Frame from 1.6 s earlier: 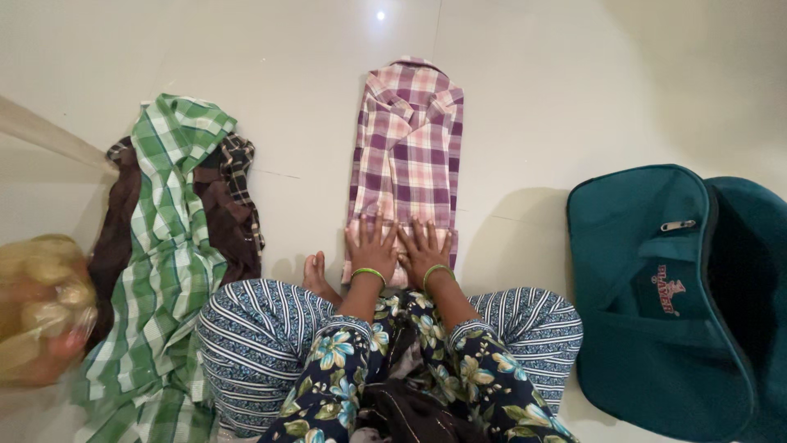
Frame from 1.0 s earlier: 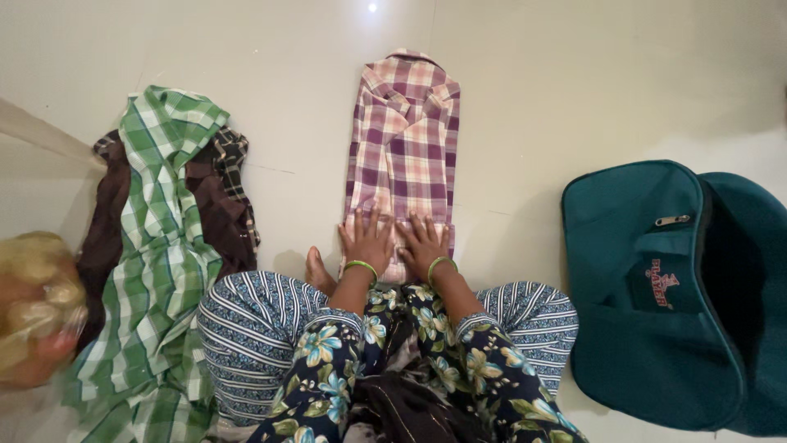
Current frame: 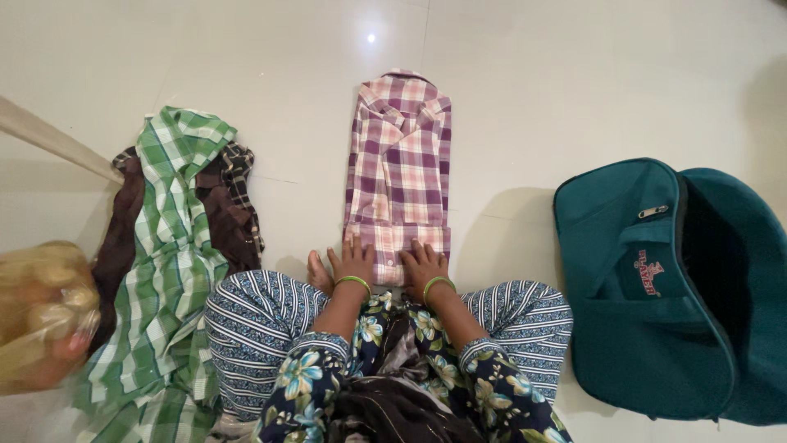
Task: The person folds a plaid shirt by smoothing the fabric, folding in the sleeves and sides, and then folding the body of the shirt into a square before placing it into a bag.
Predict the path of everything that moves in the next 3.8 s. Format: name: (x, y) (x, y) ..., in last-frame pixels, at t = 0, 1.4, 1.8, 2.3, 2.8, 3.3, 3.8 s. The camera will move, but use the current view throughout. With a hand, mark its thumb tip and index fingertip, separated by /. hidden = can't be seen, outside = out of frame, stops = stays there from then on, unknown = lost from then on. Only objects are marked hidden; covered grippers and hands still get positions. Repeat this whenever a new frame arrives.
pink and purple plaid shirt: (398, 180) (397, 199) (400, 195) stops
left hand: (367, 270)/(369, 243) (366, 269)/(369, 248) (364, 233)/(339, 207) (359, 234)/(344, 202) (344, 240)/(341, 215) (372, 232)/(355, 201) (398, 240)/(387, 205)
right hand: (407, 290)/(402, 252) (441, 273)/(441, 265) (443, 245)/(453, 233) (443, 252)/(447, 242) (442, 264)/(449, 247) (441, 240)/(446, 222) (394, 244)/(402, 215)

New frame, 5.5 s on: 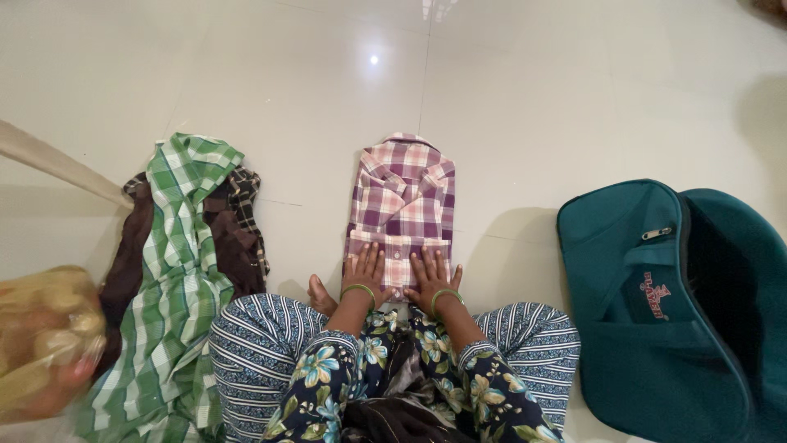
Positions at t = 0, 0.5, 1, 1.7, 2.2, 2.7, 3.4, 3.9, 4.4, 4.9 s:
pink and purple plaid shirt: (402, 217) (401, 220) (401, 221) (401, 222) (401, 222) (402, 221) (402, 222) (403, 220) (408, 242) (407, 243)
left hand: (395, 290)/(381, 250) (394, 294)/(380, 254) (397, 283)/(395, 247) (402, 275)/(397, 244) (400, 282)/(398, 247) (402, 279)/(399, 246) (376, 284)/(383, 255) (375, 282)/(382, 259) (375, 271)/(379, 257) (368, 250)/(340, 225)
right hand: (405, 291)/(413, 254) (404, 294)/(413, 257) (402, 284)/(408, 253) (401, 285)/(406, 252) (400, 286)/(404, 255) (400, 286)/(406, 254) (422, 311)/(410, 267) (432, 310)/(412, 267) (445, 280)/(444, 274) (448, 262)/(456, 258)

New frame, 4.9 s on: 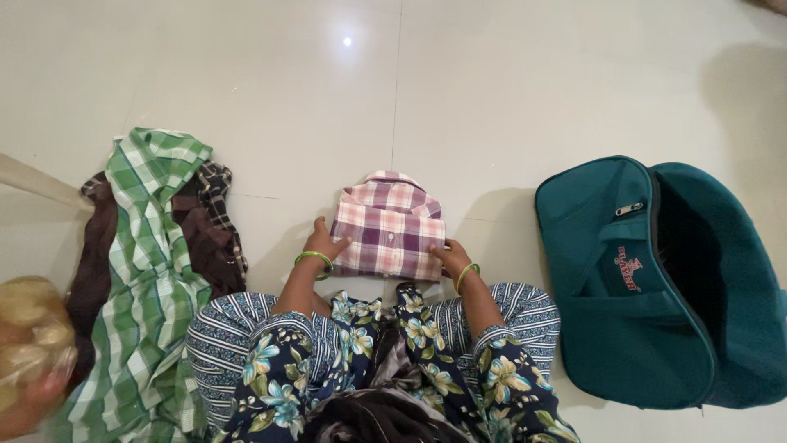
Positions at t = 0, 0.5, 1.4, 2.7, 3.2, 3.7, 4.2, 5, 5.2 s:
pink and purple plaid shirt: (389, 230) (392, 221) (389, 216) (386, 215) (389, 223) (392, 246) stops
left hand: (350, 239)/(319, 216) (344, 220)/(342, 203) (342, 221)/(336, 197) (342, 217)/(314, 196) (388, 268)/(381, 227) (396, 286)/(385, 251) (400, 247)/(384, 216) (391, 280)/(377, 239) (391, 299)/(382, 252)
right hand: (430, 246)/(438, 242) (438, 233)/(441, 224) (438, 233)/(449, 212) (425, 224)/(449, 202) (384, 272)/(393, 229) (395, 294)/(399, 254) (396, 248)/(401, 216) (395, 289)/(407, 239) (395, 304)/(403, 244)

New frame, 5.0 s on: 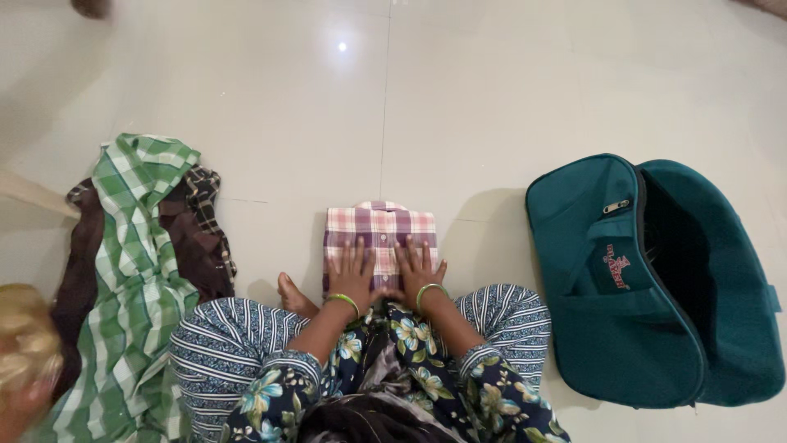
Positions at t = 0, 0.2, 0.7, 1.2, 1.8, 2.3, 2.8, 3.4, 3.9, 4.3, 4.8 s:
pink and purple plaid shirt: (381, 250) (382, 253) (383, 243) (382, 240) (387, 242) (388, 241) (386, 240) (389, 237) (396, 191) (389, 238) (386, 238)
left hand: (382, 286)/(368, 244) (383, 305)/(374, 257) (382, 305)/(376, 252) (357, 263)/(351, 239) (369, 274)/(353, 244) (361, 255)/(347, 240) (341, 241)/(330, 234) (330, 237)/(320, 232) (309, 234)/(299, 228) (313, 234)/(304, 227) (362, 263)/(359, 257)
right hand: (387, 294)/(399, 244) (387, 309)/(394, 249) (383, 310)/(396, 245) (367, 289)/(374, 233) (368, 299)/(367, 246) (367, 301)/(368, 243) (371, 292)/(365, 242) (378, 265)/(370, 236) (410, 199)/(403, 186) (408, 267)/(402, 267) (403, 261)/(412, 236)

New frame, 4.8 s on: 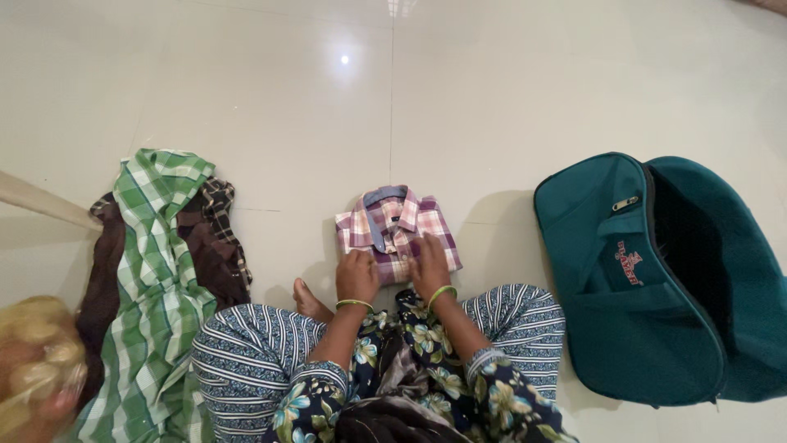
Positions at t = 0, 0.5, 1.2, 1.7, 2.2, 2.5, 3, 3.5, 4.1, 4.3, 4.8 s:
pink and purple plaid shirt: (396, 239) (390, 243) (392, 258) stops
left hand: (374, 263)/(370, 258) (387, 278)/(379, 254) (380, 267)/(379, 255) (381, 264)/(380, 260) (387, 264)/(390, 253) (390, 266)/(393, 254) (367, 260)/(370, 253) (373, 261)/(377, 253) (382, 275)/(385, 253) stops
right hand: (413, 261)/(421, 236) (409, 263)/(420, 234) (411, 265)/(416, 245) (399, 266)/(395, 253) (408, 259)/(410, 252) (404, 266)/(402, 252) (407, 273)/(395, 258) (402, 279)/(390, 254) (401, 277)/(390, 252) (398, 278)/(391, 254) (398, 275)/(394, 260)

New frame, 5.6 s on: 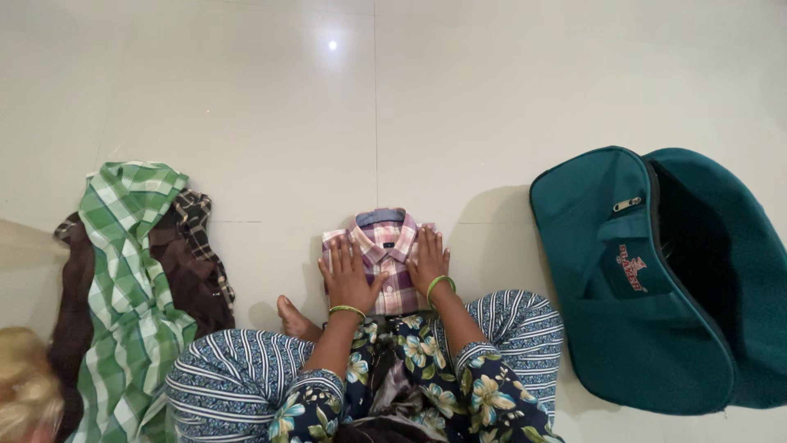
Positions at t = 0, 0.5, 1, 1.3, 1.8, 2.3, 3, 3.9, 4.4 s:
pink and purple plaid shirt: (385, 265) (386, 266) (385, 267) (387, 267) (384, 269) (380, 263) (380, 272) (406, 245) (583, 209)
left hand: (386, 272)/(351, 240) (388, 277)/(354, 239) (384, 305)/(350, 262) (388, 322)/(361, 265) (387, 329)/(361, 265) (338, 261)/(308, 252) (353, 272)/(327, 269) (374, 237)/(353, 222) (540, 185)/(521, 158)
right hand: (409, 262)/(424, 229) (405, 268)/(432, 227) (403, 299)/(426, 246) (398, 313)/(418, 253) (395, 314)/(416, 255) (422, 258)/(454, 240) (412, 267)/(425, 261) (440, 253)/(452, 229) (629, 231)/(652, 207)

